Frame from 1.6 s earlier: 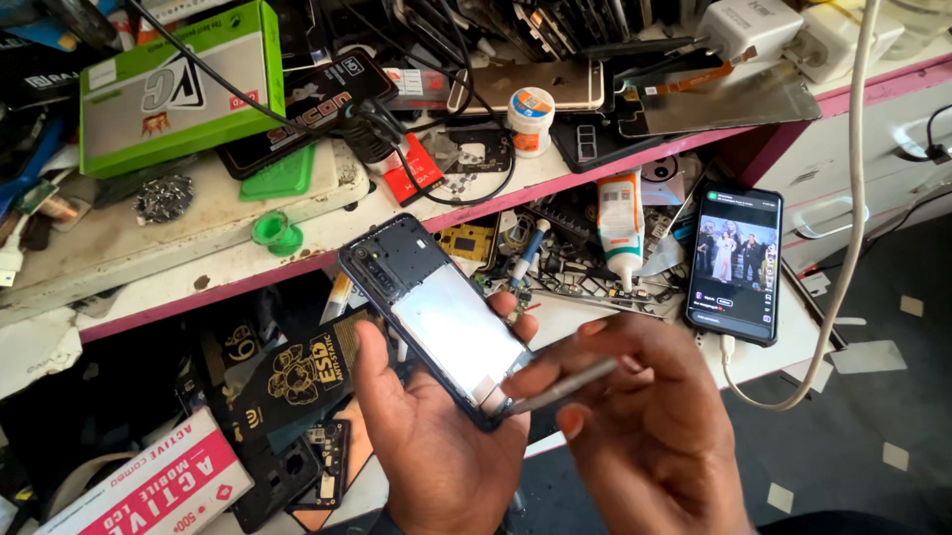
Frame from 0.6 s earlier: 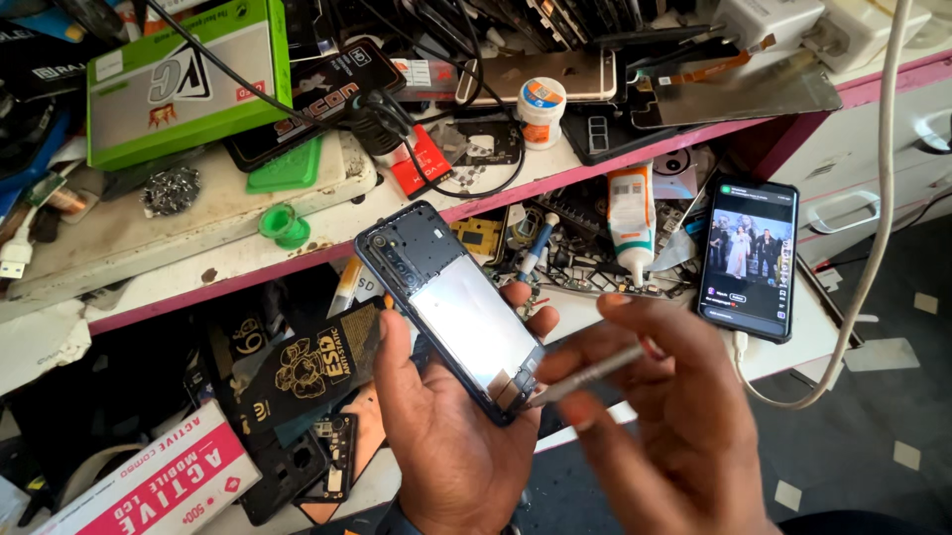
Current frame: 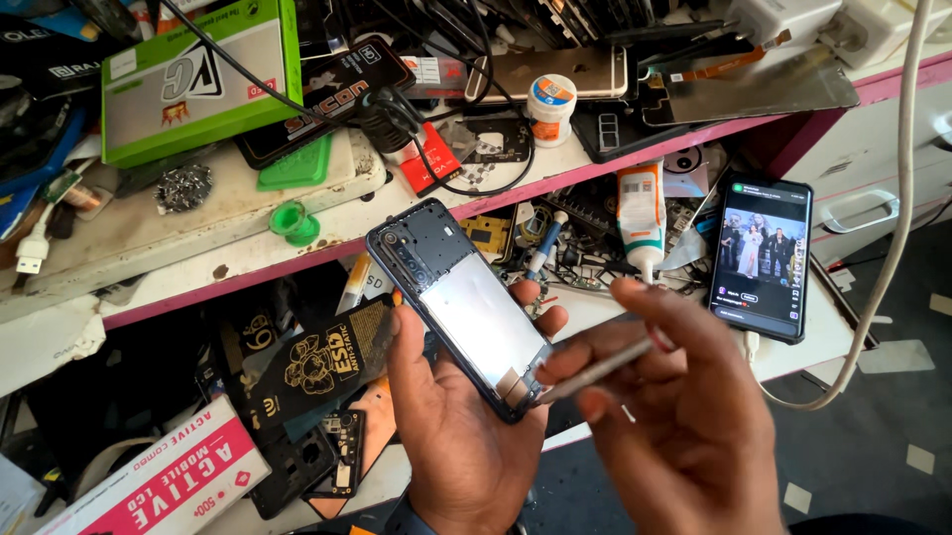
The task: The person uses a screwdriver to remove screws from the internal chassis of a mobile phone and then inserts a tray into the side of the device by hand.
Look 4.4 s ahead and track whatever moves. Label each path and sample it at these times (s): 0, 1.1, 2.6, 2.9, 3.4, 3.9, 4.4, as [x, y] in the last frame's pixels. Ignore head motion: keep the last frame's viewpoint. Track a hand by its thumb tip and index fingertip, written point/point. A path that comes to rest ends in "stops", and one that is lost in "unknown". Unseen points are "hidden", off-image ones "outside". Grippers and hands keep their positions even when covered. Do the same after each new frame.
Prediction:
opened phone with exposed chassis: [464, 309] [455, 307] [465, 312] [465, 319] [450, 340] [466, 313] [471, 318]
silver screwdriver with red cap: [598, 370] [648, 304] [621, 343] [607, 371] [596, 370] [633, 375] [631, 390]
left hand: [391, 314]/[490, 268] [386, 316]/[475, 269] [392, 317]/[485, 274] [394, 321]/[489, 283] [373, 338]/[468, 285] [398, 319]/[488, 279] [401, 324]/[489, 278]
right hand: [590, 404]/[627, 286] [625, 341]/[646, 243] [591, 380]/[694, 270] [569, 373]/[643, 307] [588, 400]/[622, 328] [592, 386]/[670, 325] [588, 403]/[669, 342]

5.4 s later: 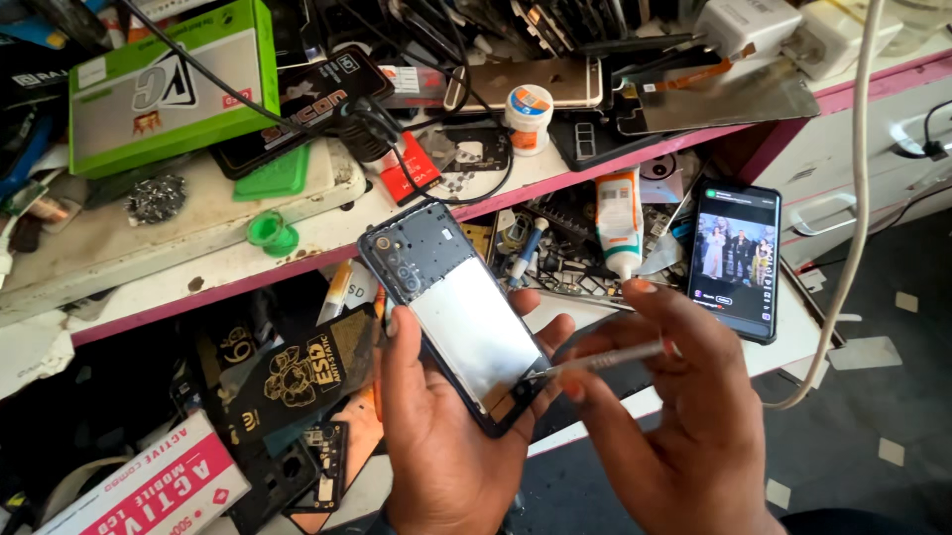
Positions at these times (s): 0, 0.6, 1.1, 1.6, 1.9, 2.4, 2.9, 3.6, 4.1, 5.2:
opened phone with exposed chassis: [457, 315] [451, 315] [436, 312] [433, 318] [443, 323] [453, 321] [452, 331] stops
silver screwdriver with red cap: [607, 358] [630, 346] [638, 291] [642, 286] [637, 309] [617, 322] [577, 349] [604, 344] [612, 346] [600, 343]
left hand: [389, 322]/[476, 280] [387, 316]/[474, 275] [380, 311]/[455, 277] [374, 314]/[452, 282] [384, 314]/[460, 282] [396, 312]/[474, 279] [399, 323]/[470, 283] [410, 318]/[482, 296] [415, 316]/[485, 291] [417, 314]/[477, 293]
right hand: [577, 386]/[644, 290] [624, 364]/[688, 261] [611, 327]/[608, 276] [606, 332]/[641, 242] [609, 347]/[733, 243] [583, 356]/[684, 261] [568, 376]/[596, 302] [576, 374]/[640, 290] [583, 373]/[647, 294] [581, 369]/[637, 283]

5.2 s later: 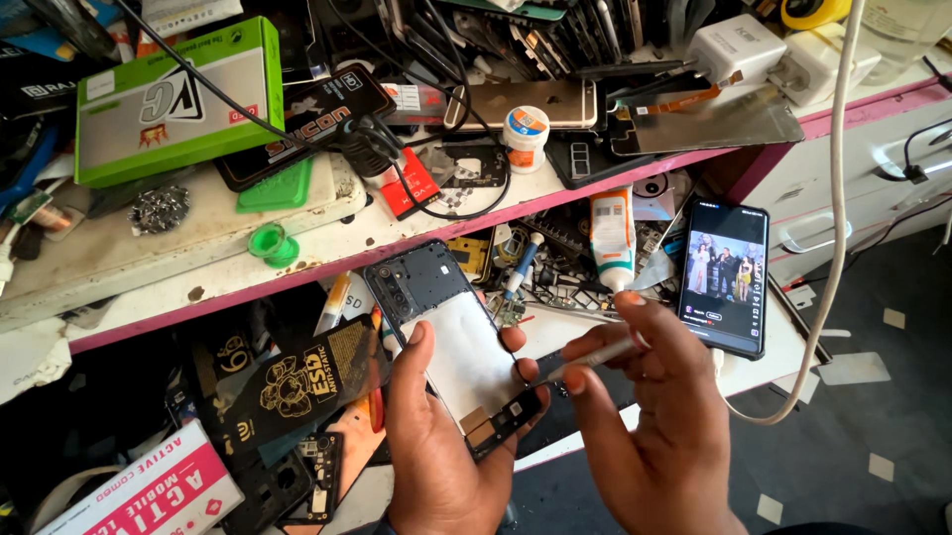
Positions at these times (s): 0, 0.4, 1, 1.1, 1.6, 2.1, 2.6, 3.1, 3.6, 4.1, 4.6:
silver screwdriver with red cap: [593, 358] [596, 357] [596, 358] [596, 358] [598, 357] [593, 358] [591, 357] [597, 354] [604, 352] [636, 338] [617, 332]
left hand: [414, 328]/[473, 307] [429, 330]/[469, 305] [435, 329]/[474, 303] [434, 330]/[475, 302] [430, 328]/[472, 302] [435, 329]/[474, 303] [439, 327]/[475, 302] [426, 319]/[471, 295] [430, 319]/[469, 294] [433, 326]/[468, 298] [450, 326]/[485, 289]
right hand: [575, 383]/[629, 300] [579, 380]/[631, 298] [578, 380]/[638, 299] [577, 380]/[639, 298] [579, 378]/[640, 297] [573, 380]/[631, 298] [575, 379]/[630, 297] [584, 375]/[640, 297] [581, 375]/[639, 299] [614, 350]/[685, 285] [609, 340]/[652, 265]

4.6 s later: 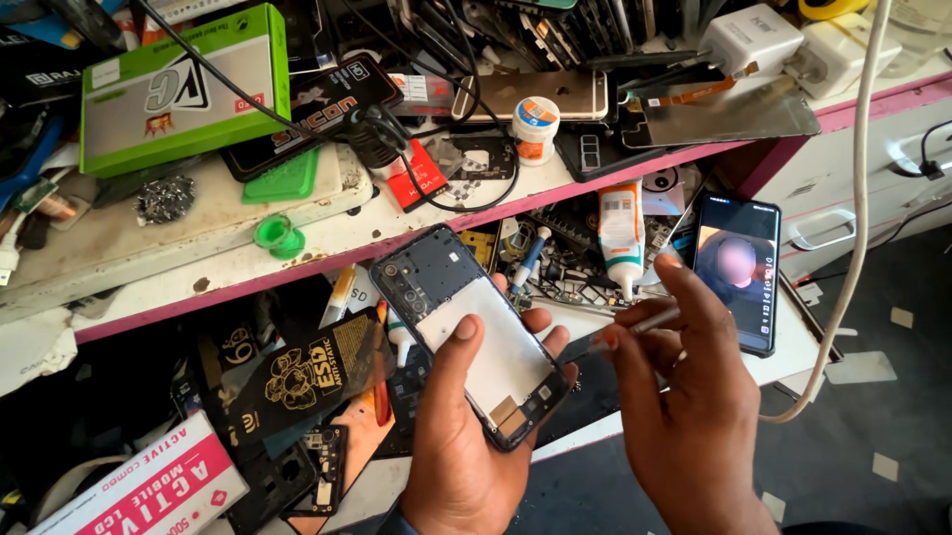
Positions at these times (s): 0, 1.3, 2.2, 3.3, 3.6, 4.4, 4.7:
opened phone with exposed chassis: [469, 336] [482, 341] [454, 339] [457, 323] [467, 336] [451, 326] [449, 326]
silver screwdriver with red cap: [632, 330] [614, 379] [578, 383] [588, 385] [598, 387] [597, 376] [591, 373]
left hand: [463, 320]/[497, 284] [465, 320]/[511, 295] [450, 323]/[479, 295] [463, 318]/[488, 283] [462, 325]/[492, 291] [453, 322]/[475, 280] [455, 320]/[477, 276]
right hand: [624, 338]/[670, 262] [586, 390]/[653, 312] [551, 401]/[563, 360] [575, 410]/[603, 336] [571, 404]/[616, 332] [581, 402]/[629, 310] [602, 409]/[628, 305]

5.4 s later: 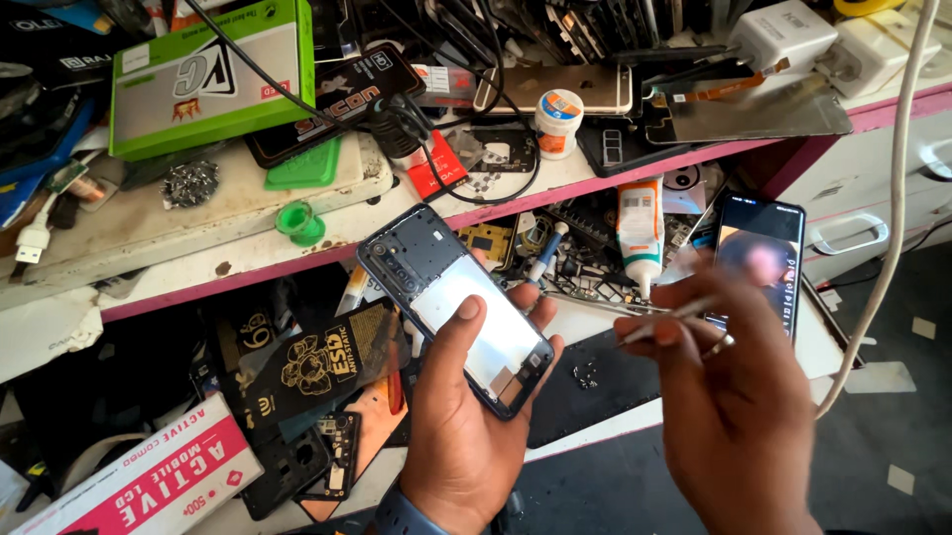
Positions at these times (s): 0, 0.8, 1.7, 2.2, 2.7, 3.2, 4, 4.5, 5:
silver screwdriver with red cap: [669, 318] [651, 307] [619, 337] [595, 361] [609, 353] [620, 352] [626, 344] [655, 329] [631, 332]
left hand: [466, 308]/[485, 274] [462, 307]/[483, 265] [464, 309]/[483, 265] [461, 313]/[473, 269] [489, 320]/[489, 279] [497, 316]/[504, 285] stops
right hand: [667, 331]/[685, 264] [609, 360]/[685, 232] [584, 380]/[680, 278] [582, 388]/[627, 316] [580, 392]/[639, 308] [622, 371]/[656, 297] [602, 373]/[655, 276] [645, 349]/[763, 237] [622, 365]/[686, 261]

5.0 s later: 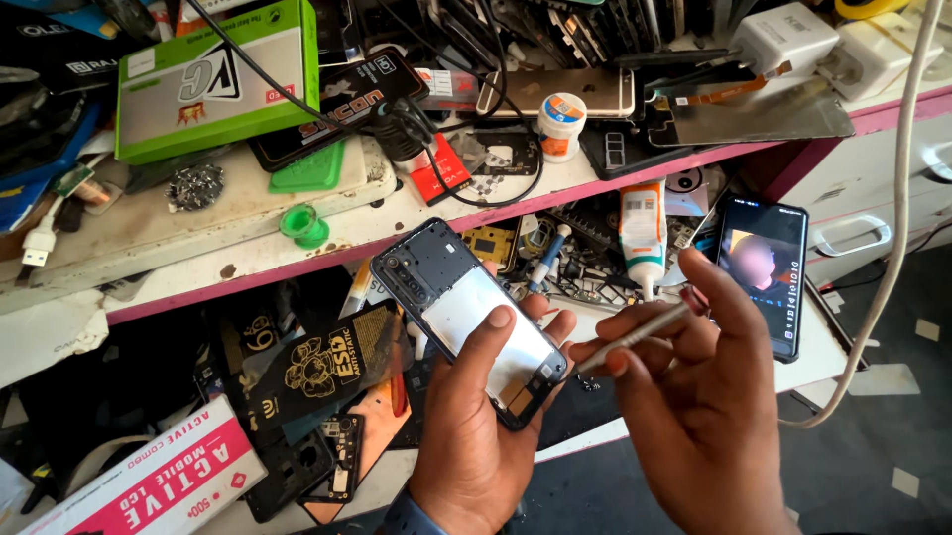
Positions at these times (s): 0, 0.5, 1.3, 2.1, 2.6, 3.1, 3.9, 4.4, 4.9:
opened phone with exposed chassis: [470, 321] [472, 324] [461, 324] [366, 303] [310, 306] [334, 309] [283, 284] [266, 277] [338, 287]
silver screwdriver with red cap: [635, 336] [638, 338] [626, 310] [680, 309] [633, 327] [620, 337] [622, 348] stops
black phone back cover: [583, 398] [583, 398] [583, 398] [582, 383] [556, 379] stops
left hand: [496, 315]/[507, 289] [498, 315]/[508, 292] [492, 320]/[484, 277] [407, 308]/[398, 268] [349, 304]/[347, 260] [371, 306]/[363, 258] [312, 284]/[321, 243] [283, 275]/[304, 215] [331, 286]/[379, 226]
right hand: [626, 369]/[691, 265] [626, 367]/[697, 263] [592, 370]/[620, 274] [647, 337]/[657, 317] [611, 357]/[615, 335] [614, 351]/[612, 337] [554, 484]/[541, 453] [514, 525]/[495, 495] [490, 486]/[471, 438]

